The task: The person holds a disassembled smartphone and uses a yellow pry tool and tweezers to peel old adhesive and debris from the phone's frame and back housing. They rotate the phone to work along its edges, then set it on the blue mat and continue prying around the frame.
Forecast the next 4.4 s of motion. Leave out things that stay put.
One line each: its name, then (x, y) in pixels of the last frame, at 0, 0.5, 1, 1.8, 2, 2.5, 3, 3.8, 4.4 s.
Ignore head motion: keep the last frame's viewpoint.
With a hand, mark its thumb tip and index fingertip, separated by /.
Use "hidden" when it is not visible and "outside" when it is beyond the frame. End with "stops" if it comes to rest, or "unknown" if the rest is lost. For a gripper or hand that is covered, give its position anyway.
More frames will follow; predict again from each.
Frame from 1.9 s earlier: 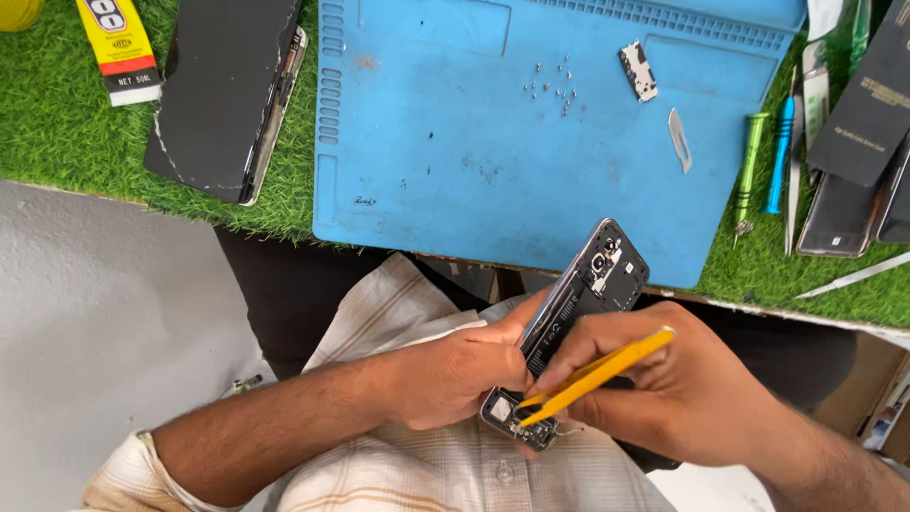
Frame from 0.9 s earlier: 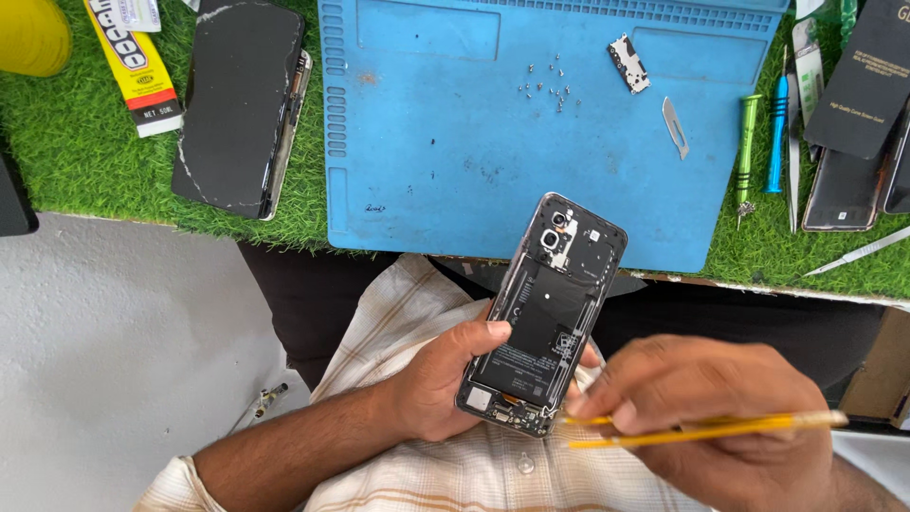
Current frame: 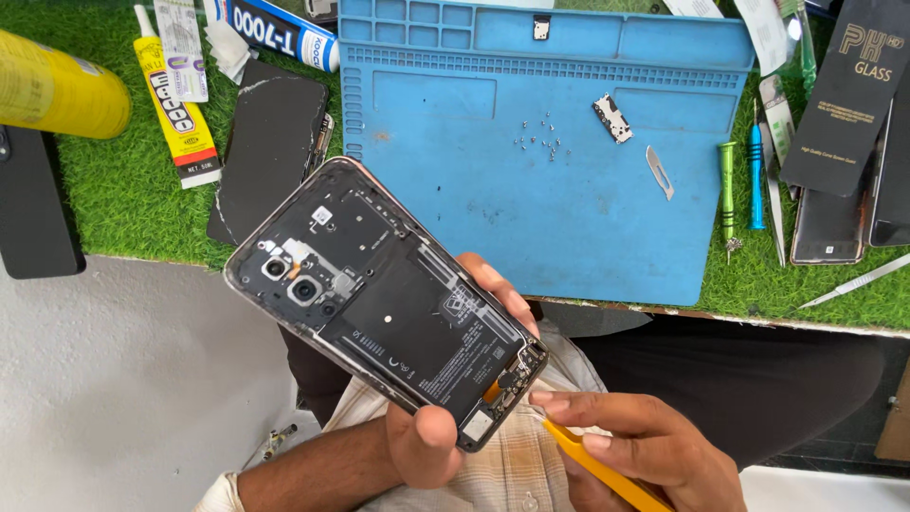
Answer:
disassembled smartphone body: (390, 303) (376, 311) (375, 308) (386, 302) (389, 302) (395, 300) (430, 300) (553, 298) (547, 305)
yellow tweezers: (604, 472) (597, 486) (597, 491) (585, 485) (591, 485) (586, 478) (697, 490) (753, 465) (704, 472)
small circuit board: (515, 381) (512, 374) (511, 370) (516, 367) (519, 367) (524, 363) (524, 403) (581, 424) (567, 418)
left hand: (429, 424)/(480, 272) (414, 444)/(479, 275) (420, 428)/(472, 270) (418, 418)/(490, 274) (418, 423)/(487, 269) (403, 421)/(494, 270) (385, 396)/(520, 286) (561, 414)/(563, 269) (561, 393)/(559, 274)
right hand: (565, 456)/(595, 434) (549, 445)/(548, 429) (538, 435)/(544, 425) (529, 439)/(534, 427) (533, 442)/(542, 427) (529, 437)/(545, 426) (618, 442)/(636, 426) (679, 442)/(687, 426) (645, 476)/(642, 436)

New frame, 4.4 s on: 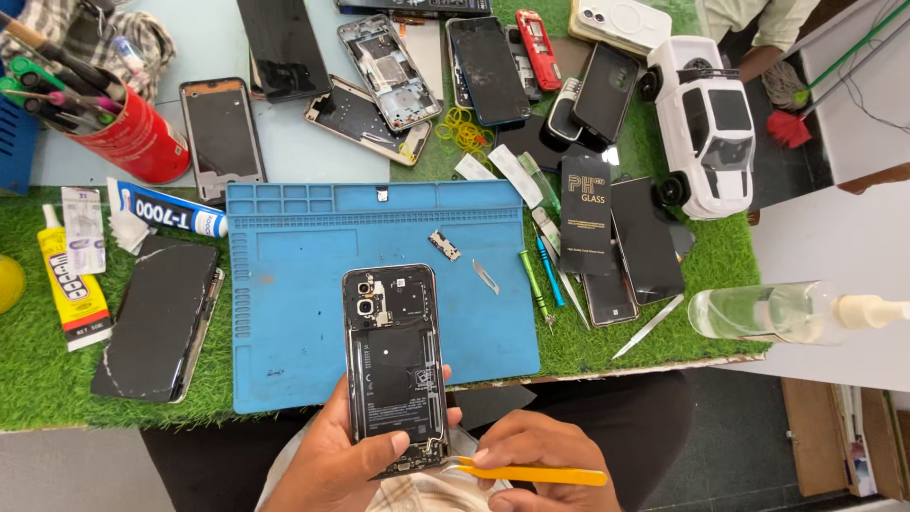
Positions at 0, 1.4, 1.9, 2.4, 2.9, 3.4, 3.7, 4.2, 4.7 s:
disassembled smartphone body: (395, 370) (394, 351) (396, 350) (401, 358) (400, 353) (403, 355) (407, 357) (412, 362) (414, 359)
yellow tweezers: (529, 474) (520, 425) (521, 422) (523, 423) (532, 421) (530, 432) (524, 439) (526, 459) (519, 471)
small circuit board: (422, 457) (421, 437) (422, 435) (419, 443) (422, 439) (425, 443) (424, 450) stops
left hand: (406, 430)/(408, 347) (414, 421)/(408, 338) (409, 418)/(410, 348) (410, 405)/(404, 321) (399, 439)/(399, 323) (409, 431)/(402, 325) (413, 426)/(405, 328) (416, 434)/(414, 338) (414, 431)/(412, 342)
right hand: (492, 492)/(483, 458) (489, 430)/(486, 407) (493, 420)/(486, 405) (494, 423)/(488, 409) (503, 418)/(498, 405) (500, 436)/(494, 414) (494, 450)/(490, 422) (487, 474)/(483, 436) (478, 472)/(469, 444)

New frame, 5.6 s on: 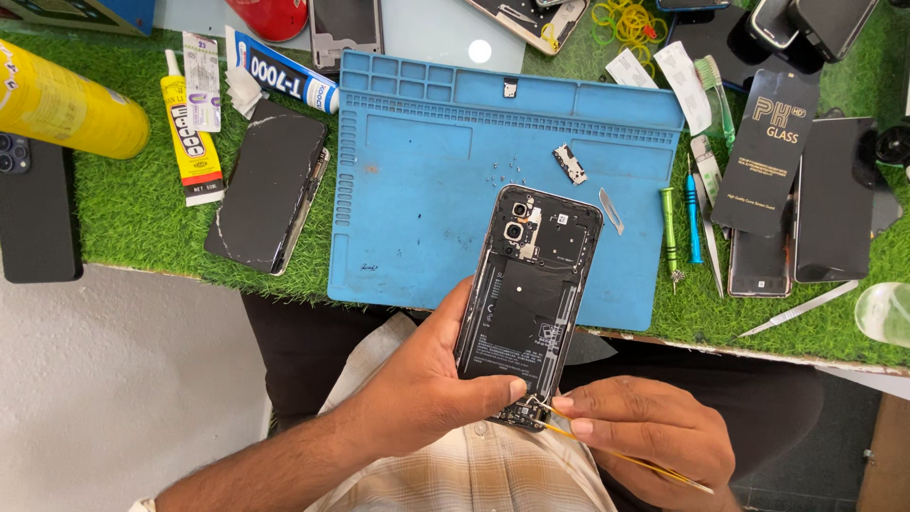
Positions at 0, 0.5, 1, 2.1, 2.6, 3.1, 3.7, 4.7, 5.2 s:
disassembled smartphone body: (528, 307) (548, 318) (557, 328) (553, 324) (558, 321) (565, 329) (562, 324) (485, 178) (493, 184)
yellow tweezers: (626, 452) (578, 463) (579, 480) (592, 464) (654, 476) (655, 461) (658, 449) (571, 295) (573, 288)
small circuit board: (520, 417) (532, 439) (537, 454) (541, 451) (544, 444) (550, 450) (551, 444) (511, 267) (506, 273)
left hand: (516, 386)/(522, 279) (523, 410)/(535, 289) (528, 426)/(545, 301) (532, 415)/(542, 291) (534, 421)/(548, 304) (538, 425)/(554, 307) (539, 420)/(549, 303) (509, 243)/(492, 175) (490, 268)/(492, 167)
right hand: (583, 436)/(579, 418) (599, 469)/(593, 453) (606, 506)/(603, 482) (618, 484)/(610, 466) (604, 458)/(607, 440) (607, 461)/(613, 436) (614, 451)/(610, 419) (542, 289)/(529, 259) (545, 293)/(520, 257)

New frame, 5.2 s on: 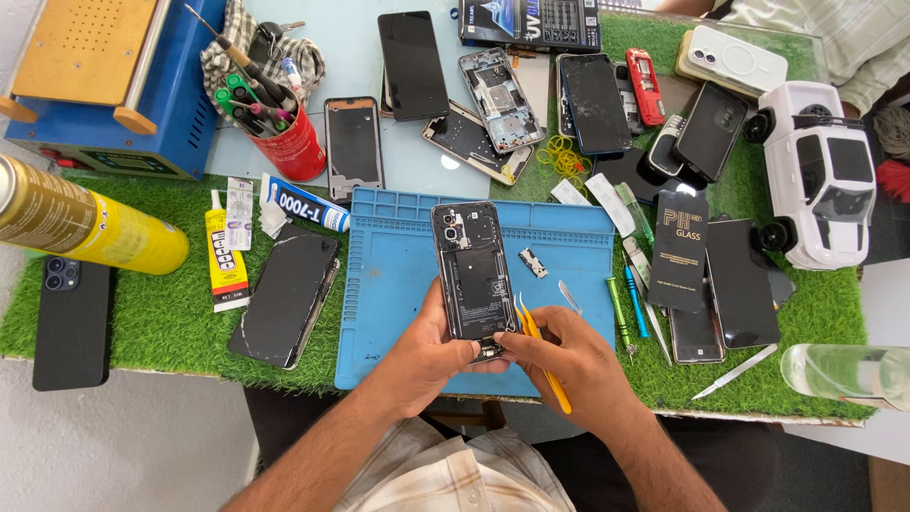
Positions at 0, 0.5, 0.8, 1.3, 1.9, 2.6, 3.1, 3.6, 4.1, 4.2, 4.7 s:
disassembled smartphone body: (475, 280) (475, 281) (476, 279) (471, 278) (476, 287) (466, 291) (440, 285) (432, 295) (449, 309) stops
yellow tweezers: (545, 358) (547, 366) (553, 371) (526, 369) (516, 363) (547, 377) (512, 384) (593, 363) (576, 379) (593, 401) (585, 421)
small circuit board: (491, 350) (492, 352) (495, 350) hidden hidden (487, 360) (475, 362) (551, 319) stops
left hand: (478, 345)/(473, 267) (477, 354)/(474, 268) (479, 352)/(476, 271) (473, 353)/(473, 271) (474, 364)/(481, 280) (474, 359)/(468, 280) (464, 353)/(443, 278) (444, 362)/(437, 285) (446, 383)/(451, 297) (450, 380)/(457, 299) (471, 405)/(454, 305)
right hand: (523, 365)/(500, 336) (526, 367)/(503, 342) (526, 369)/(510, 345) (500, 366)/(490, 343) (515, 377)/(494, 348) (508, 384)/(509, 348) (476, 379)/(482, 355) (548, 340)/(557, 326) (542, 365)/(544, 338) (550, 380)/(552, 352) (538, 398)/(540, 378)

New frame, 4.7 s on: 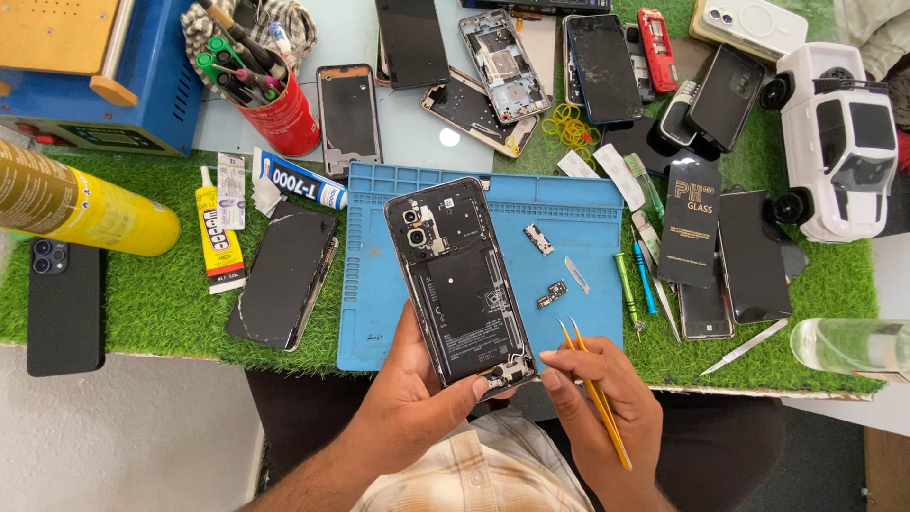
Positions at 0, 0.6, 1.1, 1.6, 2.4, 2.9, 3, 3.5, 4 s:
disassembled smartphone body: (461, 289) (482, 260) (479, 262) (495, 300) (420, 280) (410, 296) (413, 298) (420, 298) (431, 287)
yellow tweezers: (597, 398) (553, 346) (556, 352) (571, 347) (567, 381) (551, 376) (548, 376) (551, 371) (548, 345)
black display panel with copper backing: hidden hidden hidden hidden (422, 277) (412, 293) (416, 294) (423, 294) (437, 294)
left hand: (481, 384)/(460, 281) (488, 284)/(472, 240) (495, 280)/(468, 225) (508, 334)/(494, 245) (344, 262)/(438, 213) (341, 318)/(431, 229) (346, 327)/(435, 233) (353, 326)/(437, 234) (362, 297)/(448, 232)
right hand: (548, 375)/(549, 356) (520, 329)/(528, 310) (514, 345)/(522, 325) (525, 343)/(538, 313) (540, 369)/(534, 330) (513, 373)/(518, 341) (512, 373)/(516, 341) (513, 369)/(519, 340) (487, 371)/(514, 328)

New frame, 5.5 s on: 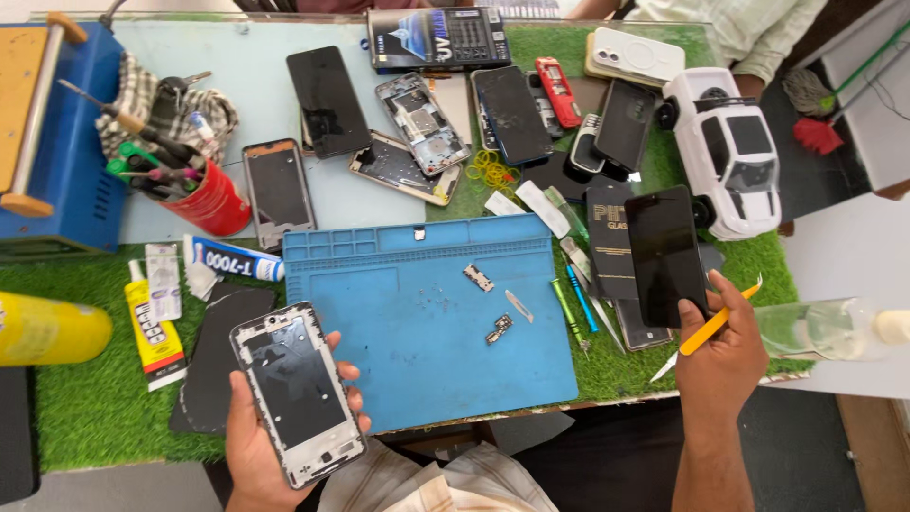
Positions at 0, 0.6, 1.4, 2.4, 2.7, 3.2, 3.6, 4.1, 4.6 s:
disassembled smartphone body: (299, 395) (304, 396) (283, 404) (251, 373) (195, 402) (222, 416) (260, 407) (245, 431) (241, 425)
yellow tweezers: (718, 320) (733, 320) (625, 174) (595, 332) (458, 366) (498, 288) (521, 316) (470, 261) (482, 252)
small circuit board: (499, 329) (499, 329) (499, 329) (499, 329) (499, 329) (499, 329) (498, 320) (489, 295) (480, 269)
black display panel with copper backing: (665, 257) (739, 268) (657, 131) (577, 130) (577, 130) (577, 130) (577, 130) hidden hidden
left hand: (229, 375)/(330, 340) (243, 374)/(326, 341) (213, 393)/(309, 346) (162, 401)/(246, 307) (93, 437)/(192, 329) (139, 454)/(230, 347) (190, 443)/(268, 342) (169, 473)/(252, 363) (163, 463)/(248, 359)
right hand: (681, 305)/(712, 279) (716, 298)/(731, 282) (623, 173)/(618, 147) (573, 330)/(566, 302) (440, 384)/(429, 361) (467, 293)/(459, 277) (503, 328)/(494, 304) (448, 305)/(448, 248) (461, 308)/(459, 242)

